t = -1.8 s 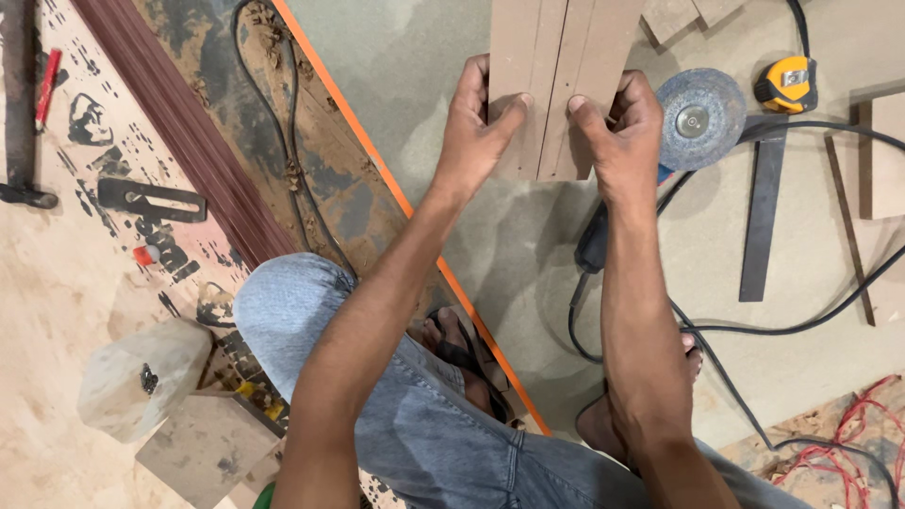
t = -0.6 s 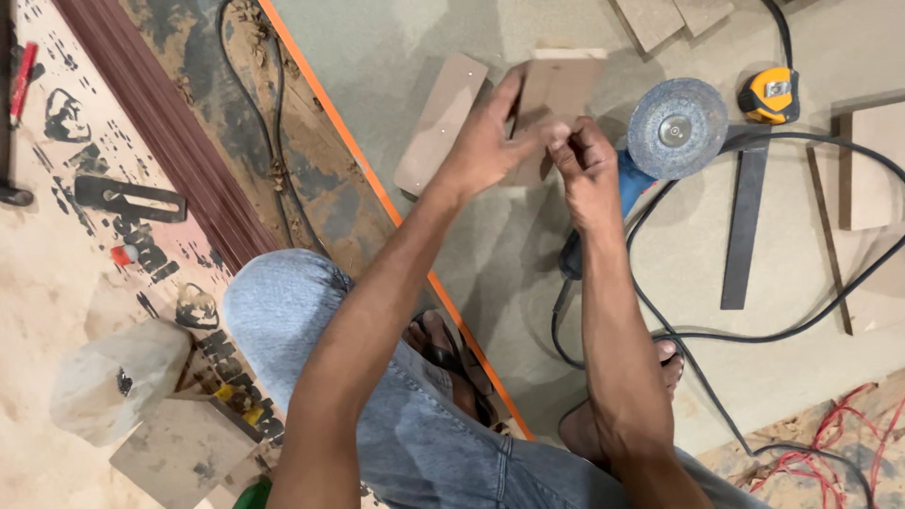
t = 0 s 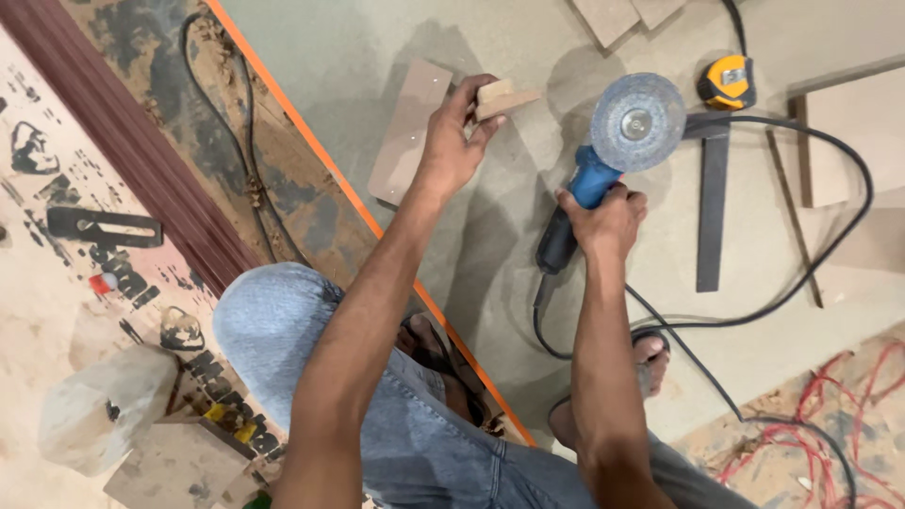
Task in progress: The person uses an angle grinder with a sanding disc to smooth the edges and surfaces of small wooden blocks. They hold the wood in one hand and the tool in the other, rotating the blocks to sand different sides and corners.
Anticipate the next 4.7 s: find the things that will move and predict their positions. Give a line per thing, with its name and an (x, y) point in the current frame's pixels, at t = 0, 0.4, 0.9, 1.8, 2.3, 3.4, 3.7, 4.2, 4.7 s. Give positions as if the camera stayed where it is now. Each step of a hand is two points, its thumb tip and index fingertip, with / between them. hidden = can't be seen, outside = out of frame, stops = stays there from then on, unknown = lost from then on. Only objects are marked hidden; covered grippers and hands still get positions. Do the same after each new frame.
stepped wooden block: (506, 102) (520, 93) (545, 137) (553, 129) (546, 132) stops
blue angle grinder with orange sanding disc: (594, 177) (615, 165) (772, 145) (756, 190) (719, 182) (739, 182) (718, 179) (749, 175) (666, 170)
left hand: (499, 117)/(492, 82) (510, 112)/(499, 77) (522, 151)/(530, 118) (534, 138)/(544, 110) (532, 143)/(543, 109) (525, 143)/(538, 109) (522, 142)/(538, 108) (527, 141)/(538, 109) (519, 145)/(537, 107)
right hand: (560, 194)/(600, 192) (598, 181)/(590, 184) (767, 154)/(763, 125) (722, 181)/(729, 163) (683, 232)/(753, 197) (694, 227)/(769, 182) (676, 230)/(743, 186) (696, 225)/(769, 187) (644, 227)/(701, 172)

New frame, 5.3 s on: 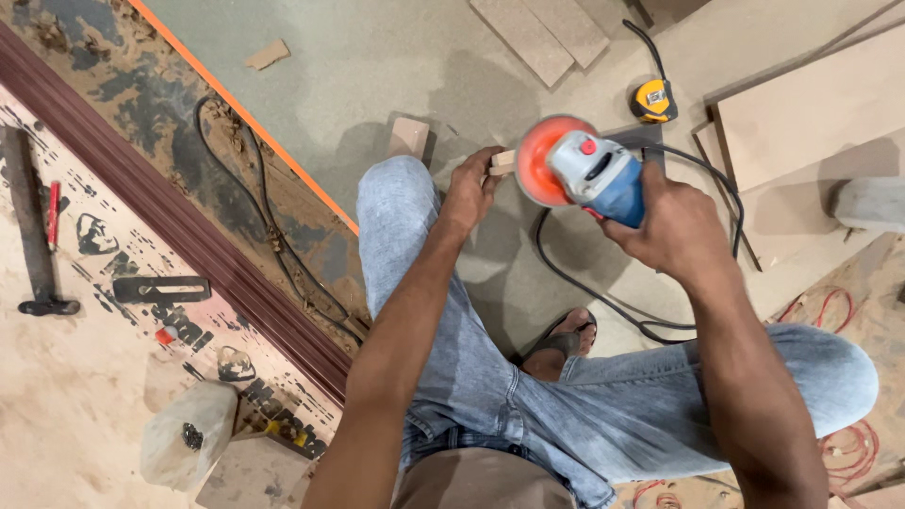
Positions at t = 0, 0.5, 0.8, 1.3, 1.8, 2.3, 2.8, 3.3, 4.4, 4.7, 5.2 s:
stepped wooden block: (503, 163) (508, 161) (511, 161) (507, 160) (499, 160) (497, 161) (495, 162) (510, 156) (554, 131) (524, 133) (513, 158)
blue angle grinder with orange sanding disc: (609, 182) (627, 180) (656, 179) (619, 183) (604, 187) (582, 189) (596, 186) (681, 171) (715, 163) (733, 162) (707, 179)
left hand: (499, 174)/(501, 148) (493, 174)/(499, 146) (497, 172)/(498, 146) (496, 173)/(500, 146) (493, 176)/(500, 148) (494, 178)/(506, 148) (490, 176)/(498, 146) (497, 169)/(496, 145) (510, 161)/(509, 139) (510, 122)/(505, 108) (529, 102)/(554, 88)
right hand: (606, 225)/(648, 170) (619, 224)/(660, 179) (632, 216)/(687, 183) (617, 231)/(655, 185) (605, 233)/(636, 181) (590, 232)/(618, 184) (601, 228)/(631, 180) (660, 204)/(704, 174) (719, 156)/(704, 144) (744, 147)/(713, 147) (670, 204)/(697, 156)

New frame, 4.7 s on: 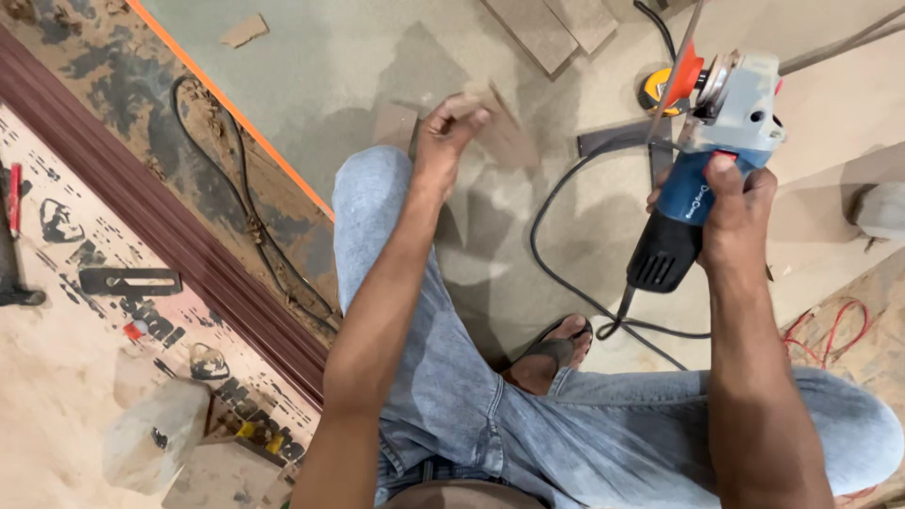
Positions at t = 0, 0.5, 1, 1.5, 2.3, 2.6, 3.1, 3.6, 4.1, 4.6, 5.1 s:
stepped wooden block: (498, 127) (484, 154) (518, 160) (554, 145) (498, 199) (547, 151) (501, 194) (515, 175) (508, 168) (516, 162) (516, 185)
blue angle grinder with orange sanding disc: (707, 170) (675, 188) (568, 269) (597, 239) (651, 190) (560, 247) (666, 186) (759, 146) (631, 229) (574, 268) (730, 159)
left hand: (483, 115)/(479, 100) (500, 95)/(528, 80) (543, 114)/(568, 102) (550, 130)/(575, 118) (550, 136)/(572, 124) (550, 131)/(573, 122) (545, 133)/(572, 117) (550, 115)/(574, 108) (543, 110)/(565, 99) (539, 110)/(559, 101) (556, 130)/(579, 114)
right hand: (716, 154)/(689, 151) (634, 213)/(666, 163) (573, 308)/(590, 240) (585, 279)/(623, 218) (622, 231)/(666, 176) (566, 287)/(584, 220) (640, 231)/(692, 188) (714, 176)/(765, 136) (611, 265)/(645, 208) (572, 305)/(594, 240) (691, 190)/(729, 150)

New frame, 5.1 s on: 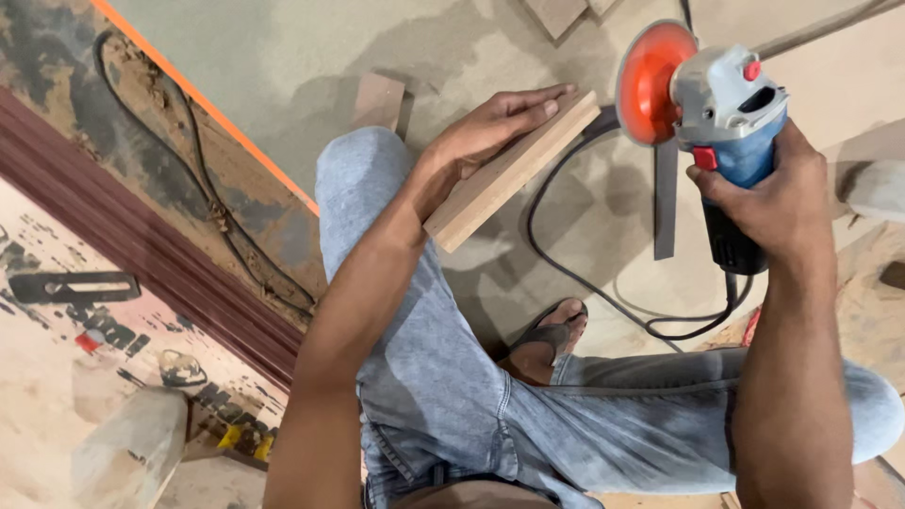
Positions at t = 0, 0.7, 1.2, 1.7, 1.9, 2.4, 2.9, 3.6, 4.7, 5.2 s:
stepped wooden block: (512, 170) (487, 157) (522, 119) (519, 132) (518, 130) (517, 131) (511, 130) (547, 98) (542, 95) (564, 106)
blue angle grinder with orange sanding disc: (738, 141) (749, 124) (741, 128) (685, 147) (670, 155) (658, 162) (645, 159) (770, 146) (816, 159) (805, 165)
left hand: (556, 110)/(578, 92) (489, 128)/(504, 132) (500, 145)/(509, 108) (516, 152)/(518, 115) (516, 151)/(526, 110) (518, 151)/(526, 110) (518, 149)/(523, 114) (498, 139)/(491, 120) (543, 130)/(528, 86) (579, 141)/(547, 112)
right hand: (697, 175)/(737, 132) (706, 150)/(736, 115) (696, 149)/(724, 112) (646, 180)/(693, 138) (642, 193)/(703, 163) (639, 202)/(695, 171) (630, 203)/(686, 165) (719, 174)/(777, 146) (777, 181)/(797, 163) (759, 187)/(792, 147)

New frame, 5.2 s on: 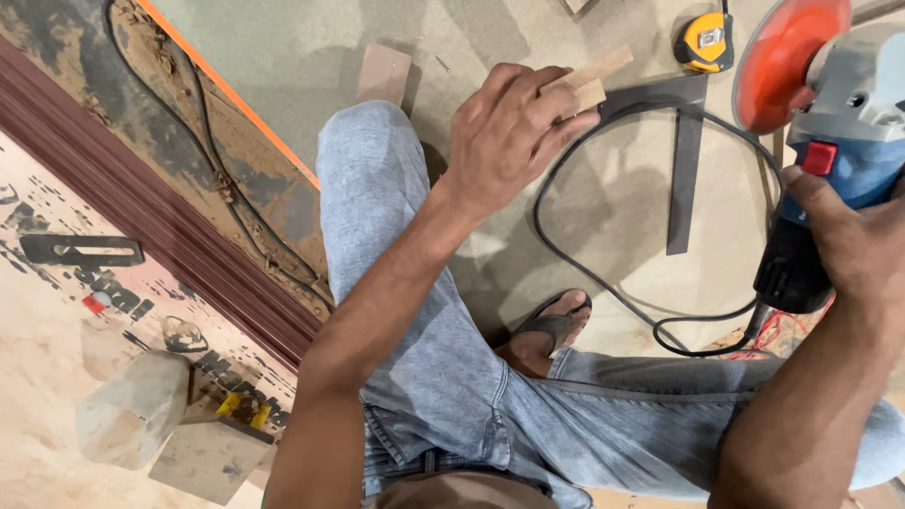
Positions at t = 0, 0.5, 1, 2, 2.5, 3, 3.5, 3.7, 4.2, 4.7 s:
stepped wooden block: (588, 82) (561, 83) (546, 83) (550, 84) (555, 79) (554, 79) (553, 80) (541, 84) (562, 77) (543, 67)
blue angle grinder with orange sanding disc: (843, 158) (790, 142) (697, 132) (700, 130) (721, 129) (721, 131) (725, 132) (684, 130) (738, 123) (810, 132)
left hand: (601, 121)/(569, 88) (554, 107)/(548, 66) (539, 105)/(543, 64) (544, 105)/(548, 62) (540, 102)/(546, 61) (541, 101)/(545, 59) (544, 102)/(544, 62) (537, 102)/(543, 63) (544, 100)/(550, 59) (512, 47)/(542, 53)
right hand: (790, 180)/(831, 138) (731, 174)/(790, 133) (666, 175)/(734, 147) (671, 173)/(741, 141) (681, 172)/(754, 145) (680, 172)/(755, 142) (684, 175)/(756, 137) (666, 178)/(725, 135) (704, 167)/(773, 137) (747, 163)/(808, 124)

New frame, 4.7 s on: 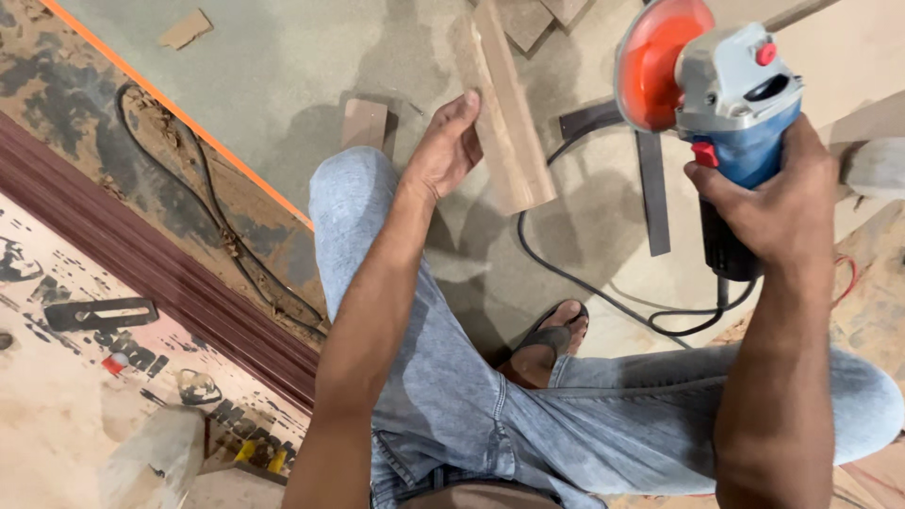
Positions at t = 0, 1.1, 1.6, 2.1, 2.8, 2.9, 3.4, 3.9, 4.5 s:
stepped wooden block: (502, 106) (521, 73) (502, 118) (482, 153) (541, 111) (486, 159) (512, 142) (477, 168) (547, 114)
blue angle grinder with orange sanding disc: (742, 134) (741, 141) (709, 162) (618, 195) (583, 211) (623, 192) (738, 135) (609, 189) (573, 215)
left hand: (471, 93)/(500, 94) (519, 107)/(502, 65) (484, 88)/(510, 95) (500, 95)/(527, 103) (507, 113)/(532, 112) (506, 114)/(528, 122) (511, 107)/(530, 120) stops
right hand: (693, 169)/(741, 127) (691, 169)/(721, 109) (697, 173)/(691, 146) (586, 229)/(629, 171) (577, 250)/(607, 179) (602, 230)/(646, 171) (683, 177)/(753, 122) (597, 229)/(636, 159) (578, 257)/(594, 176)

